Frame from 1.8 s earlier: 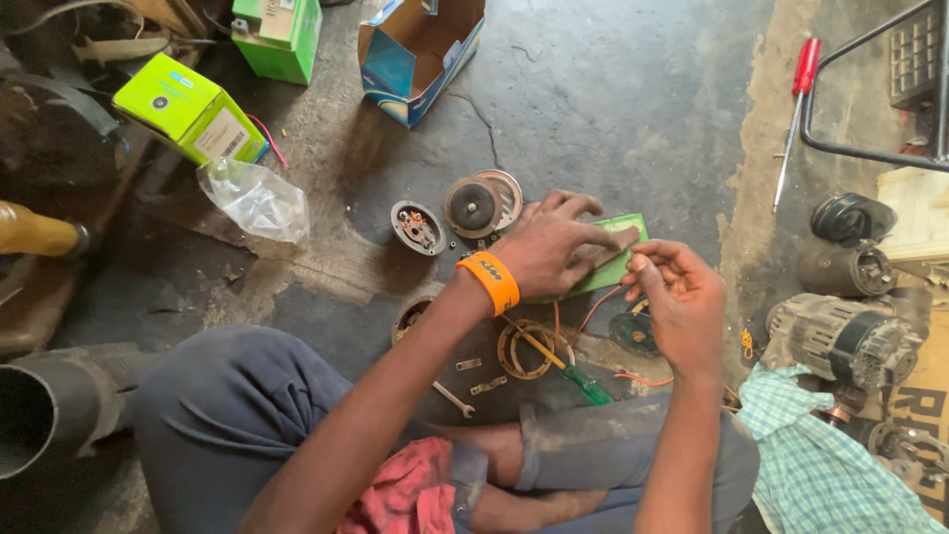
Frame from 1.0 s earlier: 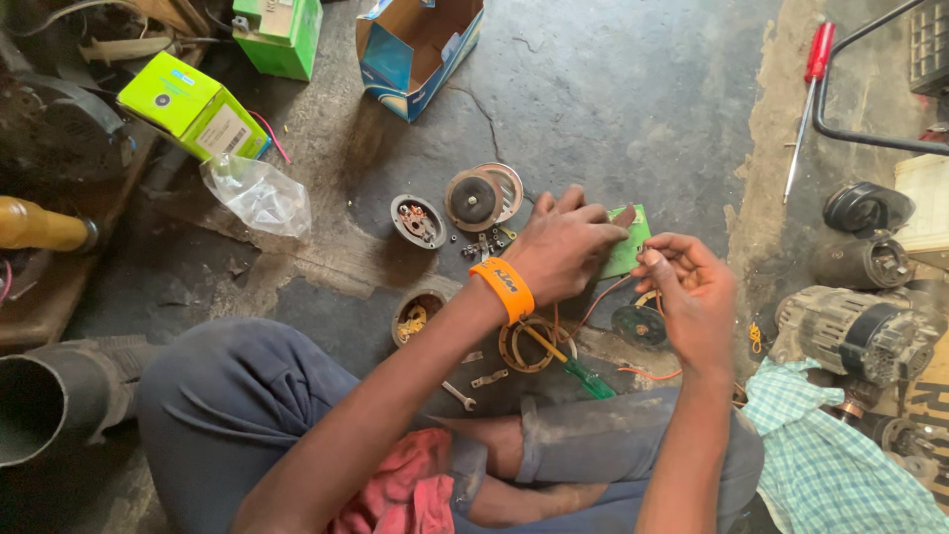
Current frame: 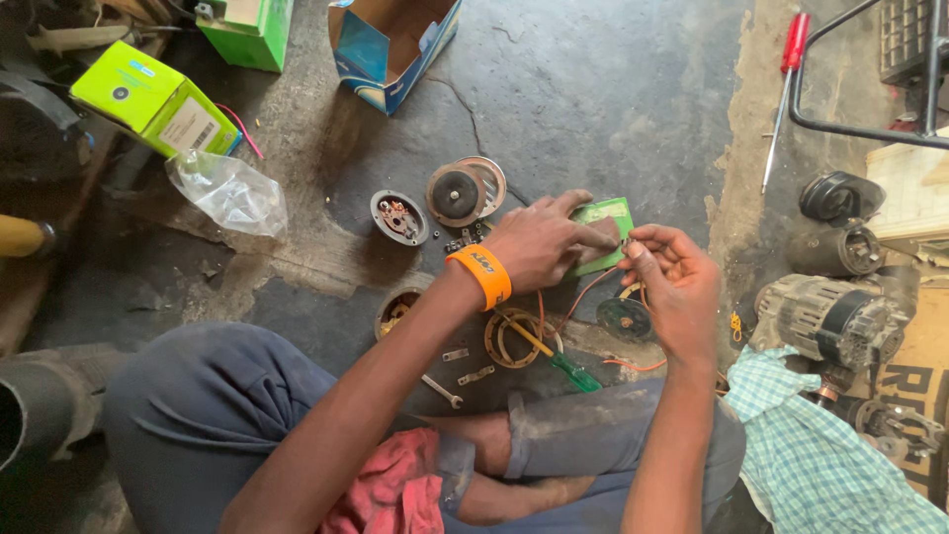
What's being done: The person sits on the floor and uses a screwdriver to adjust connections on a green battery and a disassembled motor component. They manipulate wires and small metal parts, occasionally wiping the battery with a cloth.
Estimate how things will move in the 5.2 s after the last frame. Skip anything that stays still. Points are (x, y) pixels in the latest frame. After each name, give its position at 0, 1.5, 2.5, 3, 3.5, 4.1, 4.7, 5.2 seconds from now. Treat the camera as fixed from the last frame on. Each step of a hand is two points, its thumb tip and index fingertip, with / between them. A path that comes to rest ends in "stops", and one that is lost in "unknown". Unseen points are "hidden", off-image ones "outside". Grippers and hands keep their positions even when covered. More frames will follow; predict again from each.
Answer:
small metal contact piece: (627, 246) (571, 260) (615, 254) (590, 269) (573, 272) (606, 250) (575, 271) (612, 277)
brown sandpaper piece: (599, 237) (578, 245) (586, 256) (581, 258) (575, 256) (582, 256) (571, 260) (576, 264)
left hand: (573, 258)/(611, 245) (565, 275)/(601, 227) (566, 287)/(594, 246) (569, 281)/(591, 239) (564, 288)/(599, 231) (559, 289)/(594, 239) stops
right hand: (636, 247)/(633, 235) (582, 253)/(585, 250) (616, 255)/(615, 242) (586, 271)/(589, 268) (585, 267)/(588, 262) (595, 258)/(599, 256) (582, 267)/(591, 265) (583, 261)/(593, 263)

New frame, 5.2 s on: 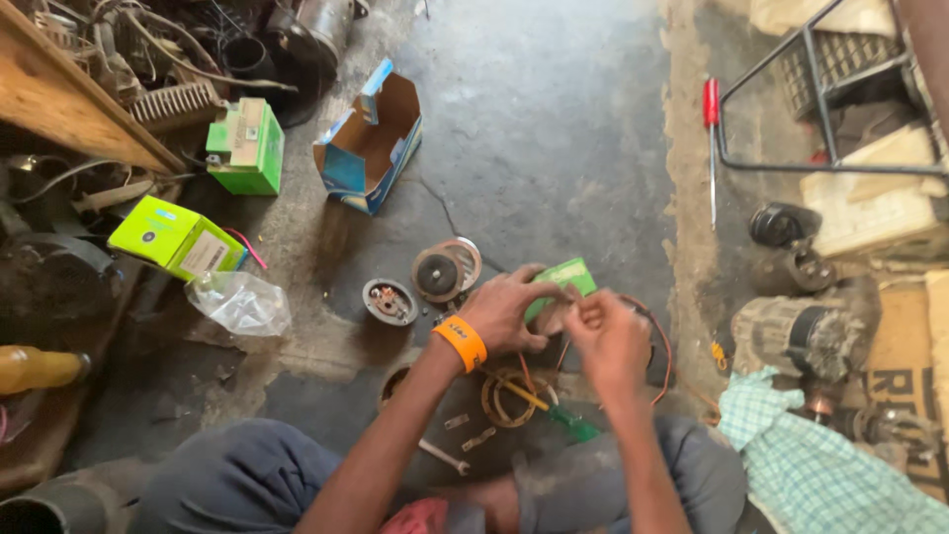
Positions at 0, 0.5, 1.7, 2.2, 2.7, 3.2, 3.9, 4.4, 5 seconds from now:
small metal contact piece: (585, 324) (623, 325) (650, 354) (575, 308) (563, 321) hidden hidden hidden hidden
brown sandpaper piece: (552, 316) (551, 303) (549, 308) (562, 308) (559, 308) (559, 311) (573, 318) (566, 308) (561, 307)
left hand: (537, 342)/(562, 288) (542, 340)/(556, 277) (551, 343)/(554, 276) (549, 342)/(563, 283) (553, 353)/(570, 284) (557, 352)/(568, 283) (561, 358)/(579, 287) (557, 350)/(570, 277) (554, 345)/(568, 276)
right hand: (557, 312)/(567, 312) (635, 323)/(623, 316) (670, 353)/(644, 339) (576, 312)/(577, 307) (571, 313)/(570, 311) (573, 317)/(572, 313) (578, 320)/(578, 318) stops

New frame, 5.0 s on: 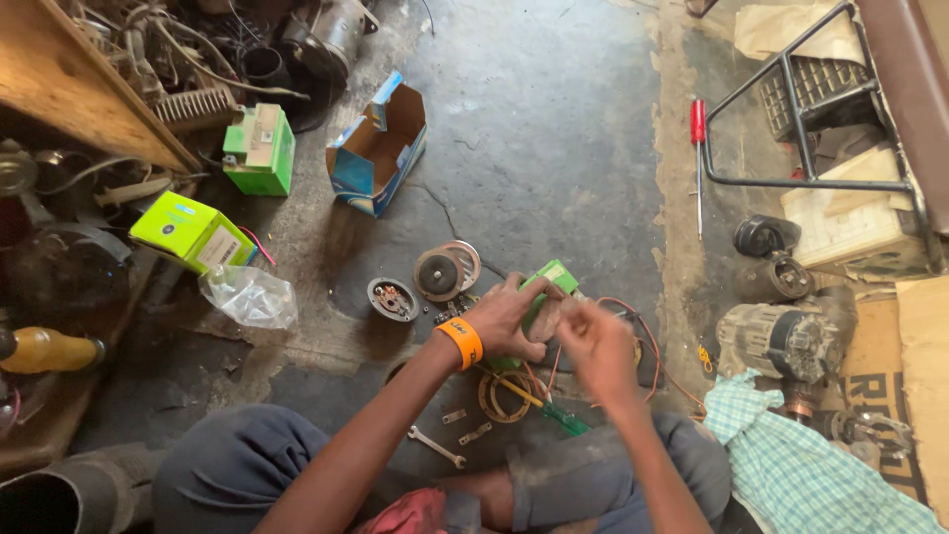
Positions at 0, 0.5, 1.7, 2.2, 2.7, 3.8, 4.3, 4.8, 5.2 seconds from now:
small metal contact piece: hidden (656, 385) (634, 357) (570, 314) hidden hidden hidden (586, 319) hidden
right hand: (563, 328)/(566, 325) (673, 388)/(655, 376) (636, 360)/(634, 348) (569, 318)/(573, 311) (560, 321)/(563, 314) (566, 325)/(567, 317) (576, 375)/(576, 368) (584, 325)/(582, 316) (568, 322)/(568, 316)

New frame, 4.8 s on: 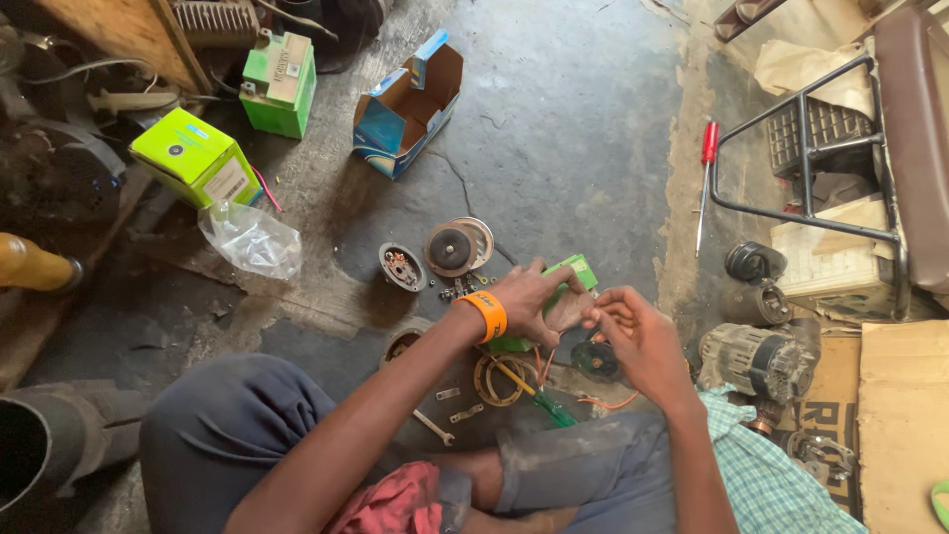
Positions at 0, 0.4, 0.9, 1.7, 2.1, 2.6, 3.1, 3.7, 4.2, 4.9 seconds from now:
small metal contact piece: (596, 311) hidden hidden hidden (640, 364) (645, 366) (588, 383) (536, 399) hidden hidden
left hand: (549, 346)/(578, 287) (550, 343)/(578, 285) (553, 344)/(579, 287) (551, 343)/(578, 284) (546, 343)/(575, 286) (548, 344)/(576, 286) (546, 339)/(575, 282) (544, 341)/(572, 280) (546, 338)/(574, 282) (288, 406)/(239, 334)
right hand: (593, 318)/(591, 308) (577, 312)/(577, 306) (580, 309)/(577, 306) (574, 325)/(574, 321) (650, 372)/(640, 357) (657, 365)/(637, 358) (572, 309)/(579, 305) (542, 402)/(536, 397) (498, 418)/(497, 402) (643, 461)/(700, 433)

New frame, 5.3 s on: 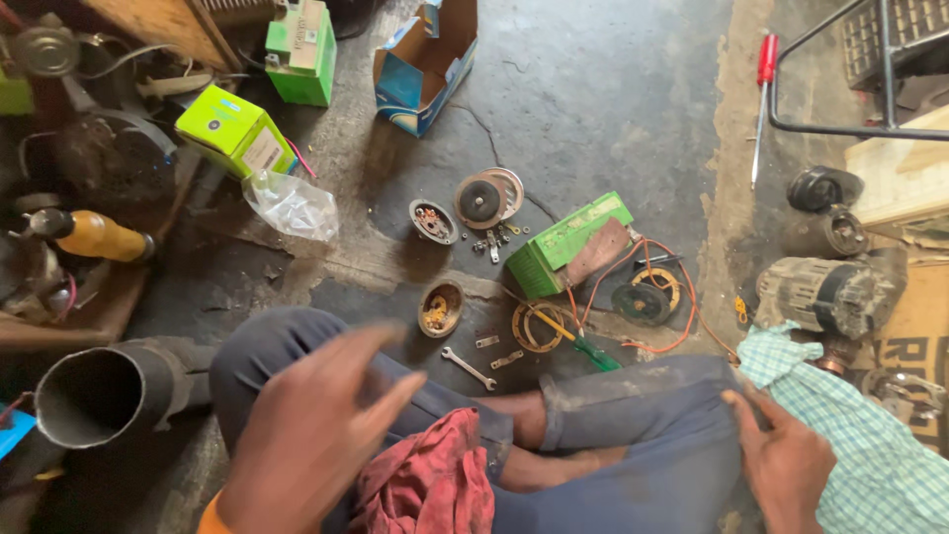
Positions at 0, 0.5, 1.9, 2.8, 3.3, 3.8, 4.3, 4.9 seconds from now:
round horn housing with yellow coil: (440, 309) (443, 300) (470, 276) (492, 315) (502, 315) (507, 316) (505, 314) (479, 270)
short flat metal strip: (486, 341) (486, 341) hidden (516, 314) (522, 313) (525, 302) (521, 298) (500, 345)
left hand: (407, 381)/(386, 338) (456, 286)/(455, 274) (462, 242)/(473, 247) (496, 277)/(508, 296) (499, 284)/(510, 294) (504, 283)/(518, 295) (499, 279)/(503, 296) (479, 251)/(488, 255)
right hand: (728, 399)/(749, 387) (501, 337)/(489, 321) (495, 344)/(492, 333) (520, 319)/(516, 302) (524, 314)/(523, 303) (531, 303)/(531, 292) (533, 300)/(535, 286) (509, 337)/(503, 327)

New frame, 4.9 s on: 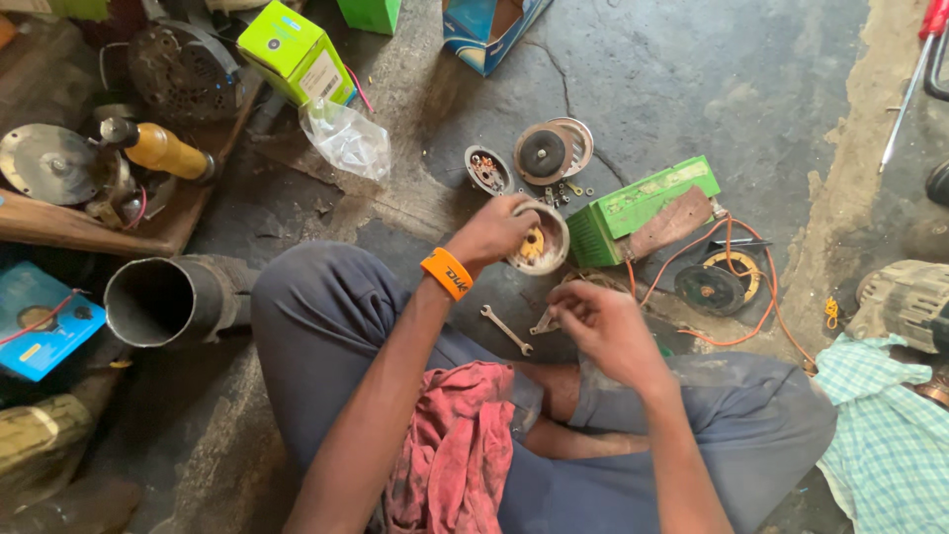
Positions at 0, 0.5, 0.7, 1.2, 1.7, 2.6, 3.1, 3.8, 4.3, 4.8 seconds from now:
round horn housing with yellow coil: (535, 239) (530, 219) (532, 219) (523, 206) (547, 262) (559, 295) (557, 289) (544, 221) stops
short flat metal strip: (546, 317) (513, 302) (513, 302) (513, 302) (513, 302) (513, 302) (513, 302) (513, 302) (513, 308) (509, 311)
left hand: (538, 219)/(547, 224) (526, 198)/(531, 191) (526, 195)/(532, 185) (515, 183)/(519, 174) (541, 217)/(559, 233) (569, 265)/(579, 271) (569, 268)/(573, 277) (544, 201)/(555, 200) (534, 185)/(550, 194) (536, 184)/(550, 195)
right hand: (557, 311)/(553, 300) (555, 305)/(555, 288) (550, 305)/(552, 289) (622, 325)/(615, 305) (578, 335)/(579, 327) (578, 281)/(580, 266) (578, 282)/(573, 268) (544, 314)/(544, 298) (533, 314)/(537, 300) (519, 313)/(521, 306)

